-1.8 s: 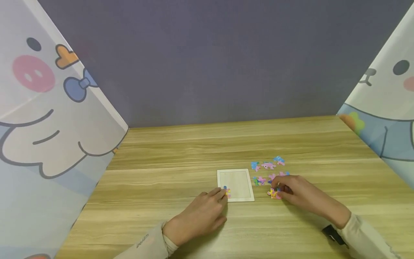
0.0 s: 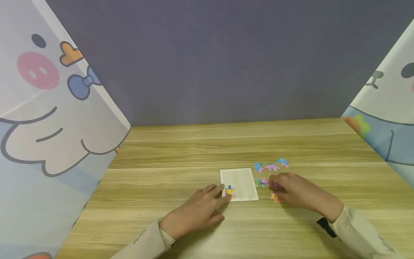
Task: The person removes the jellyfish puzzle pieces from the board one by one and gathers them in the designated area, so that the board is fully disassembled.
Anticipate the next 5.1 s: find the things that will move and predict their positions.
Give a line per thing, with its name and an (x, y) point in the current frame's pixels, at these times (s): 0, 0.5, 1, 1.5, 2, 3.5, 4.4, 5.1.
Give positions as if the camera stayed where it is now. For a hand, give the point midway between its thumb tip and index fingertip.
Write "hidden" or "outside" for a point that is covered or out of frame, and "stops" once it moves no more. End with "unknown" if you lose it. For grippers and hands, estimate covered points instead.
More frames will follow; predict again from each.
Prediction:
yellow and blue puzzle piece: (230, 191) (230, 191) (230, 191) (231, 191) (229, 194) (226, 198) (227, 197) (238, 192)
left hand: (228, 211) (228, 211) (228, 211) (229, 212) (221, 197) (220, 201) stops
right hand: (275, 197) (258, 188) (232, 189) (231, 196) (231, 198) (228, 202) (226, 198) (239, 194)

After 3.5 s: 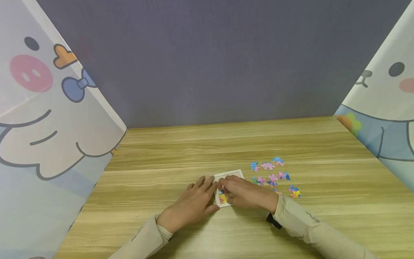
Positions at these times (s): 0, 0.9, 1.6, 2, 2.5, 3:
yellow and blue puzzle piece: (223, 197) (224, 196) (234, 191) (246, 187) (256, 186) (256, 194)
right hand: (225, 201) (223, 197) (235, 193) (248, 189) (258, 187) (256, 196)

